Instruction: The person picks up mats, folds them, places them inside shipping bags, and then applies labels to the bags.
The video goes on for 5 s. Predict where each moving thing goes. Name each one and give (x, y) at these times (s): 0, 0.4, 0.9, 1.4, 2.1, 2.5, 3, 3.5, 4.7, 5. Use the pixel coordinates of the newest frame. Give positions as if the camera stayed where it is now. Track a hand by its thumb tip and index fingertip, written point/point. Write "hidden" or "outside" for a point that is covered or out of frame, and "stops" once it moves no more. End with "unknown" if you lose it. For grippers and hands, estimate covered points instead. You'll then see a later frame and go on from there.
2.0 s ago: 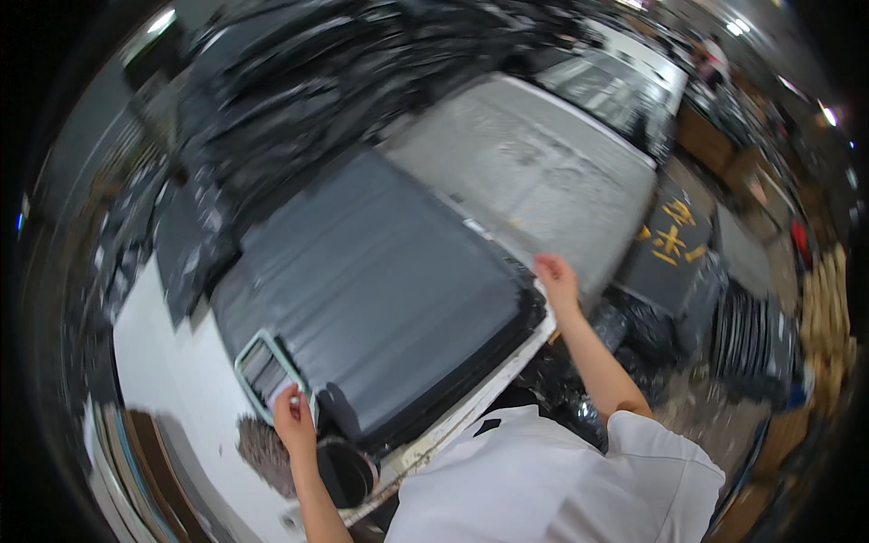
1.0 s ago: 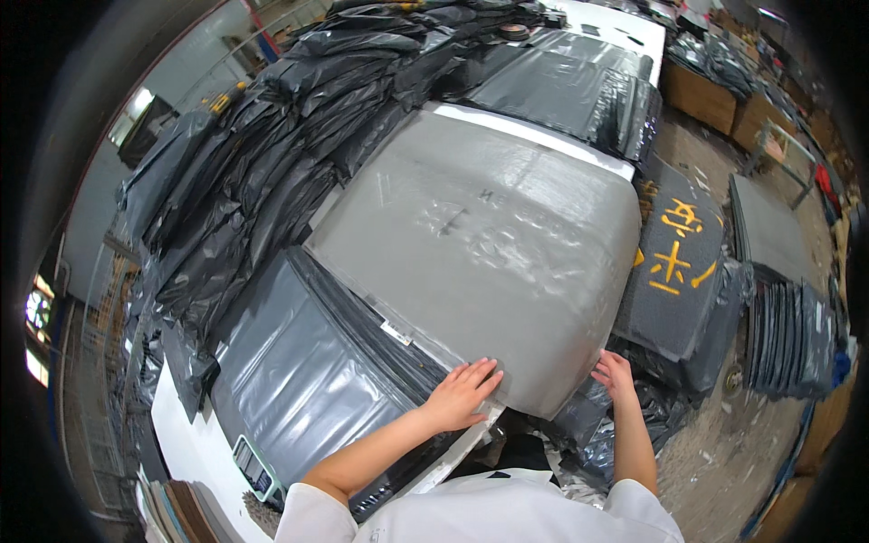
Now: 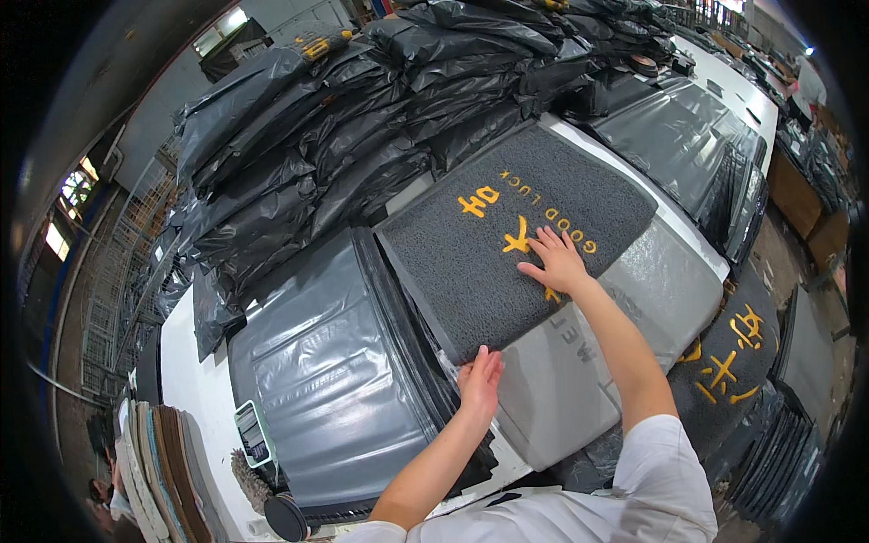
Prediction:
dark gray GOOD LUCK mat with yellow lettering: (513, 238) (523, 236) (531, 278) (490, 305) (472, 310) (542, 367) (542, 410) (398, 517) (242, 391) hidden
gray plastic shipping bag: (333, 373) (333, 373) (333, 373) (333, 373) (333, 373) (333, 373) (333, 391) (293, 398) (245, 449) (204, 446)
left hand: (479, 347)/(478, 350) (439, 282)/(416, 274) (533, 268)/(535, 226) (529, 383)/(551, 359) (525, 377)/(538, 346) (399, 417)/(359, 365) (370, 421)/(354, 400) (301, 454)/(303, 449) (144, 482)/(146, 475) unknown
right hand: (524, 269)/(536, 238) (519, 330)/(525, 294) (452, 392)/(465, 355) (584, 399)/(594, 375) (590, 353)/(599, 294) (589, 436)/(579, 423) (547, 461)/(533, 433) (419, 539)/(377, 522) (376, 377)/(374, 347) (47, 256)/(61, 245)

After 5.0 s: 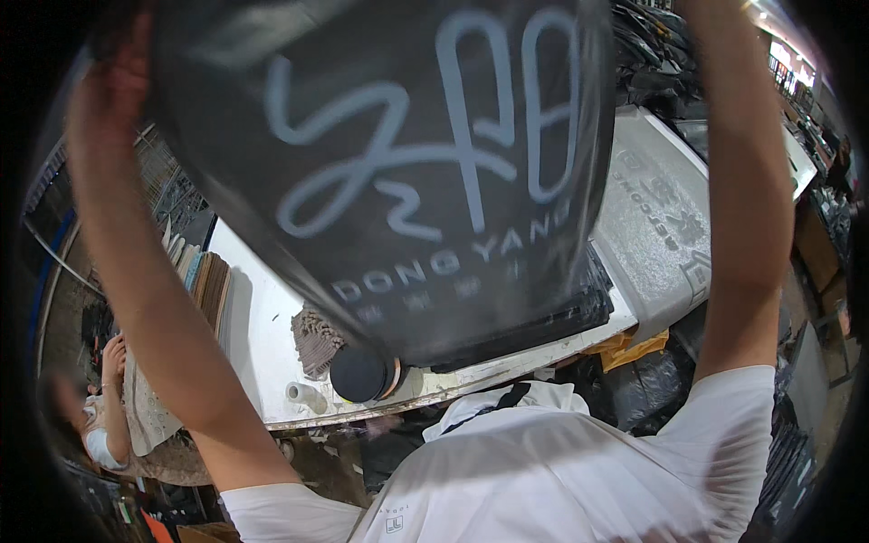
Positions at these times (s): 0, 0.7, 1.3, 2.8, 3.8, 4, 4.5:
gray plastic shipping bag: (407, 176) (461, 244) (460, 244) (459, 255) (473, 255) (462, 244) (452, 224)
left hand: (98, 68)/(125, 37) (411, 378)/(414, 374) (357, 288)/(351, 279) (408, 371)/(404, 357) (431, 341)/(436, 328) (462, 323)/(469, 307) (361, 270)/(380, 266)
right hand: outside (584, 300)/(588, 290) (481, 289)/(490, 249) (437, 368)/(433, 365) (619, 371)/(615, 384) (594, 243)/(582, 246) (517, 217)/(536, 197)

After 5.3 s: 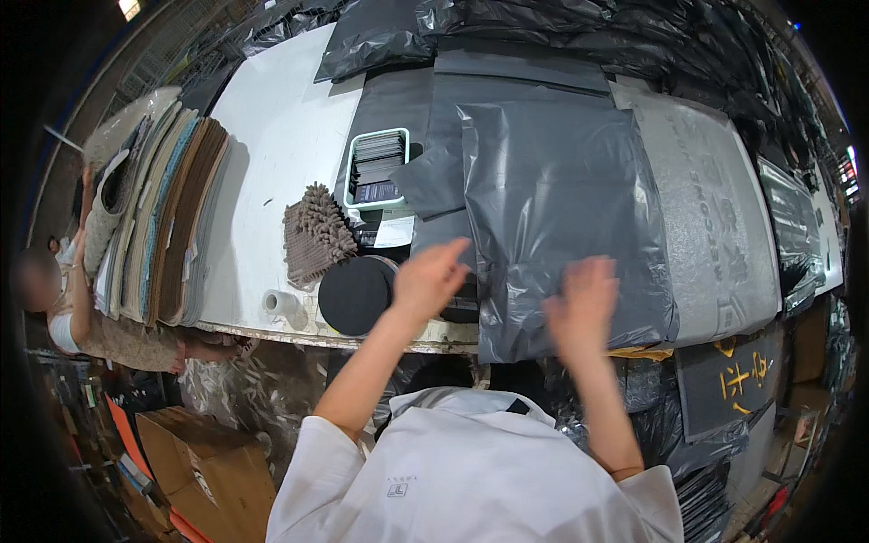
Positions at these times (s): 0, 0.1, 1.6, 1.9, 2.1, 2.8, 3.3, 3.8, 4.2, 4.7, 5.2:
gray plastic shipping bag: (563, 224) (567, 227) (567, 227) (567, 227) (567, 227) (567, 227) (593, 246) (583, 443) outside outside outside
white shipping label with blue header: (394, 232) (394, 232) (494, 260) (457, 331) (472, 322) (560, 245) (563, 252) (508, 438) outside outside outside
left hand: (457, 270)/(459, 243) (424, 250)/(420, 230) (446, 332)/(442, 329) (450, 332)/(446, 328) (446, 334)/(439, 332) (422, 333)/(424, 324) (493, 319)/(489, 294) (485, 421)/(486, 389) outside/(573, 530) outside outside
right hand: (563, 304)/(582, 273) (493, 343)/(493, 308) (508, 312)/(521, 260) (465, 334)/(461, 319) (504, 301)/(497, 303) (536, 251)/(538, 217) (658, 286)/(656, 303) (582, 460)/(584, 440) outside outside outside

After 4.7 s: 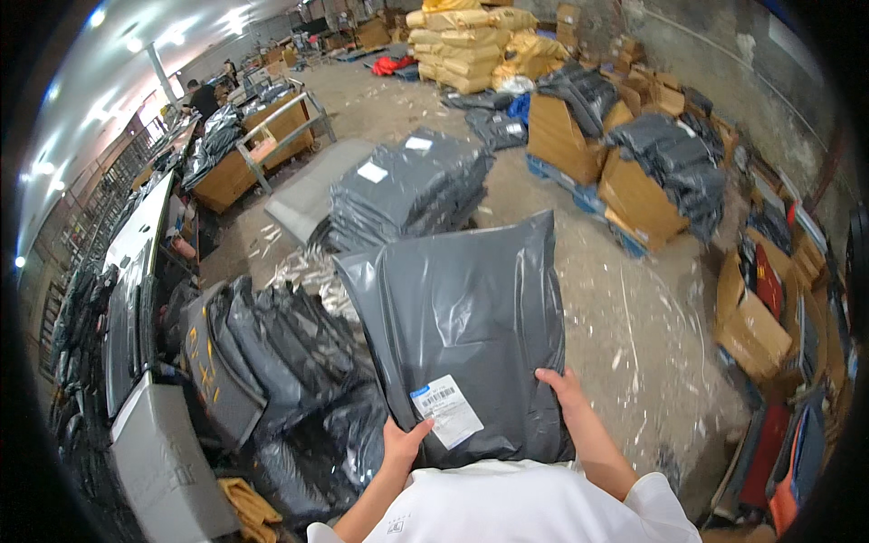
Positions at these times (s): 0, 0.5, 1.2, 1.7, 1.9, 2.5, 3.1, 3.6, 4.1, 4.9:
gray plastic shipping bag: (462, 339) (516, 177) (440, 146) (433, 149) (430, 144) (430, 144) hidden hidden hidden hidden
white shipping label with blue header: (447, 411) (495, 208) (447, 159) (441, 164) (440, 160) (440, 160) hidden hidden hidden hidden
gray WELCOME HOME mat: (163, 462) (163, 462) (163, 462) (163, 462) (163, 462) (163, 462) (163, 462) (163, 462) (163, 462) (158, 482)
left hand: (431, 421)/(418, 403) (480, 231)/(466, 222) (425, 221)/(406, 222) (424, 225)/(411, 235) (444, 242)/(439, 252) (579, 283)/(585, 286) (564, 391)/(566, 396) (537, 446)/(537, 446) outside outside
right hand: (538, 373)/(537, 362) (561, 235)/(561, 240) (469, 153)/(472, 151) (459, 166)/(455, 154) (466, 196)/(450, 194) (472, 246)/(465, 253) (441, 311)/(443, 307) (377, 470)/(373, 467) (348, 538)/(334, 534) (193, 504)/(199, 503)

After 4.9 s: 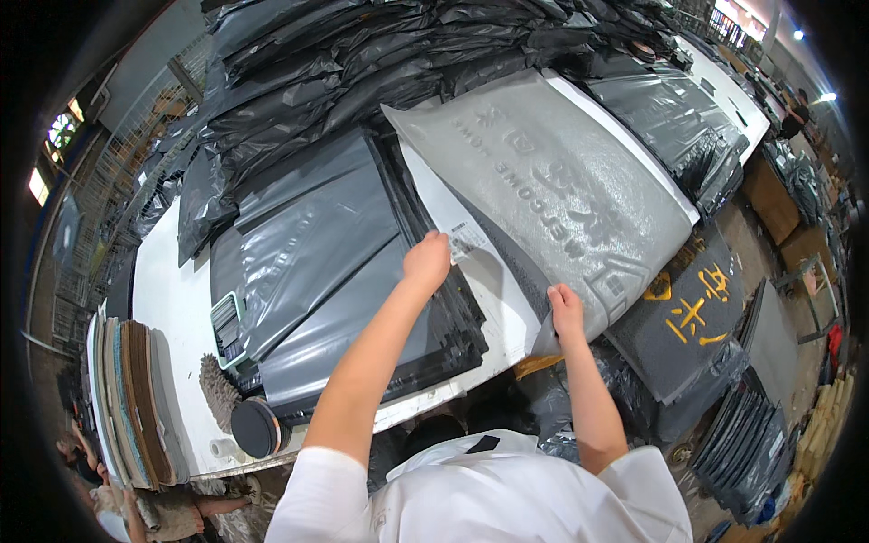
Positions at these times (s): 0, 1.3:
gray WELCOME HOME mat: (550, 197) (392, 242)
white printed shipping label: (462, 242) (293, 368)
left hand: (450, 255)/(440, 245) (247, 363)/(243, 354)
right hand: (550, 290)/(549, 294) (311, 374)/(309, 376)

